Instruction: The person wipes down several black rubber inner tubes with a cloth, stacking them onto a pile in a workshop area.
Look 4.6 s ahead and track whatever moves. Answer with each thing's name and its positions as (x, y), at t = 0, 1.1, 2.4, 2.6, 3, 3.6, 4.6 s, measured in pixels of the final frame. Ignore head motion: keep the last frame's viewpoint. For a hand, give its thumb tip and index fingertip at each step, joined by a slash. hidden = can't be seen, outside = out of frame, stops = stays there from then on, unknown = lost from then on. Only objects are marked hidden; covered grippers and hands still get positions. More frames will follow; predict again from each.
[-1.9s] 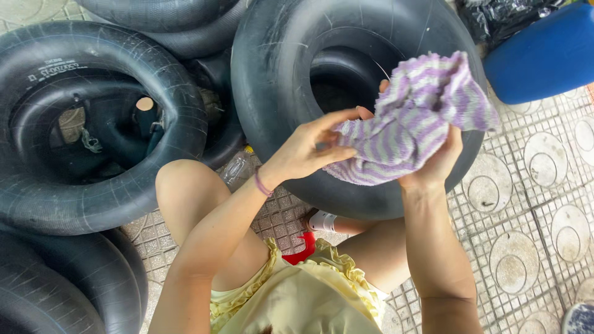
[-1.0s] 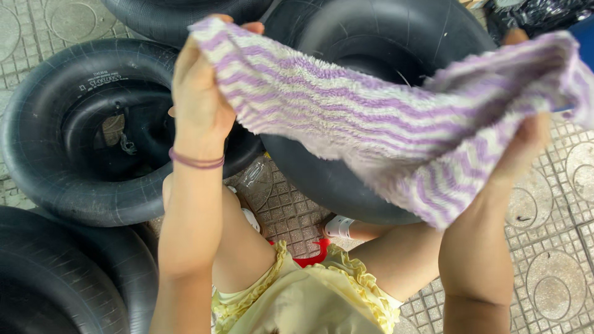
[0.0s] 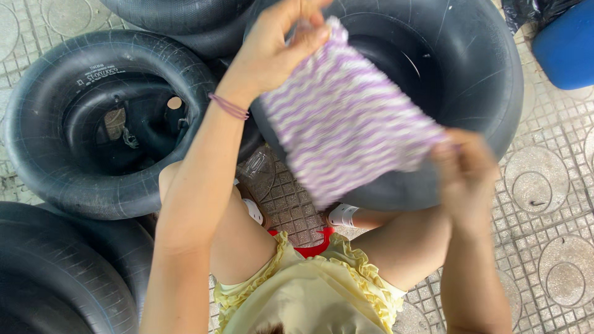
purple and white striped cloth: (343, 121) (341, 158) (377, 163) (365, 159) (468, 59) (405, 1) (369, 25)
black inner tube with blue ring: (385, 79) (386, 82) (382, 79) (378, 73) (374, 73) (373, 86) (374, 89)
left hand: (328, 40)/(321, 38) (296, 98)/(241, 69) (284, 102)/(238, 72) (279, 105)/(235, 74) (281, 107)/(239, 75) (280, 104)/(237, 74) (284, 109)/(238, 82)
right hand: (440, 142)/(439, 139) (289, 166)/(299, 124) (335, 165)/(351, 145) (351, 172)/(350, 149) (476, 48)/(485, 30) (387, 27)/outside (393, 13)/(376, 10)

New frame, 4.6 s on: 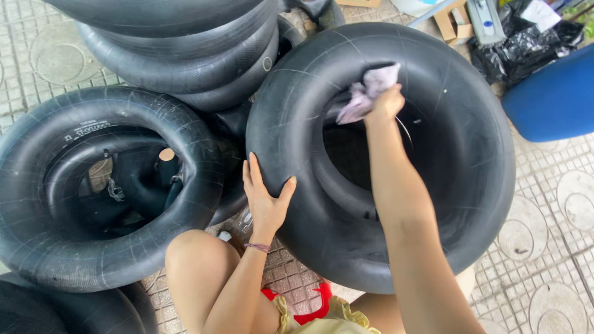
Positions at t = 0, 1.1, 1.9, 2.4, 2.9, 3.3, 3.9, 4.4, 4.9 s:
purple and white striped cloth: (368, 93) (356, 157) (357, 268) (458, 182) (348, 173) (392, 230) (471, 141) (345, 54) (309, 162)
black inner tube with blue ring: (379, 158) (400, 134) (399, 138) (410, 130) (410, 130) (406, 133) (384, 144) (398, 149) (395, 148)
left hand: (294, 181)/(249, 154) (290, 148)/(281, 113) (339, 226)/(382, 216) (361, 204)/(359, 161) (326, 168)/(314, 124) (387, 196)/(384, 151) (389, 205)/(377, 175) (375, 203)/(367, 182) (371, 215)/(368, 205)
right hand: (391, 85)/(375, 80) (363, 172)/(379, 129) (368, 246)/(361, 235) (461, 189)/(476, 168) (310, 188)/(315, 160) (383, 255)/(385, 226) (462, 129)/(490, 108) (333, 49)/(339, 29) (321, 178)/(311, 169)

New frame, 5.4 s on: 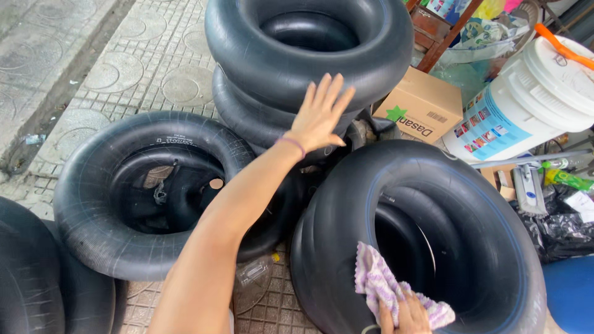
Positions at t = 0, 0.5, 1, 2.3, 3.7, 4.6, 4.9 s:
purple and white striped cloth: (394, 292) (347, 192) (352, 204) outside (525, 283) (560, 246) (518, 161)
black inner tube with yellow lettering: (309, 35) (306, 32) (333, 4) (489, 257) (437, 240) (456, 226) (444, 232)
left hand: (346, 145)/(353, 88) (313, 110)/(326, 50) (317, 48)/outside (311, 188)/(327, 192) (326, 222)/(301, 188) (364, 186)/(358, 140) (342, 188)/(342, 144)
right hand: (388, 298)/(400, 286) (353, 198)/(360, 199) (347, 203)/(356, 200) outside/(535, 326) (493, 283)/(494, 271) (546, 236)/(588, 233) (527, 138)/(541, 137)

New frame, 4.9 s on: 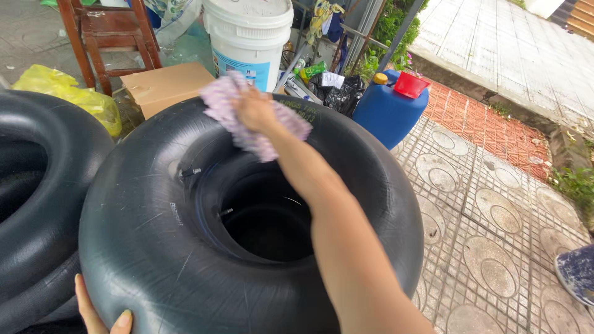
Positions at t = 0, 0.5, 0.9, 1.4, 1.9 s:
purple and white striped cloth: (251, 116) (115, 244) (153, 182) (297, 143) (269, 243)
black inner tube with yellow lettering: (251, 223) (245, 224) (267, 230) (254, 216) (249, 227)
left hand: (121, 309)/(75, 273) (115, 306)/(91, 273) (118, 303)/(75, 272) (118, 303)/(76, 274) (96, 320)/(93, 291)
right hand: (234, 100)/(244, 89) (99, 276)/(92, 265) (137, 169)/(121, 163) (296, 151)/(292, 121) (266, 241)/(264, 242)

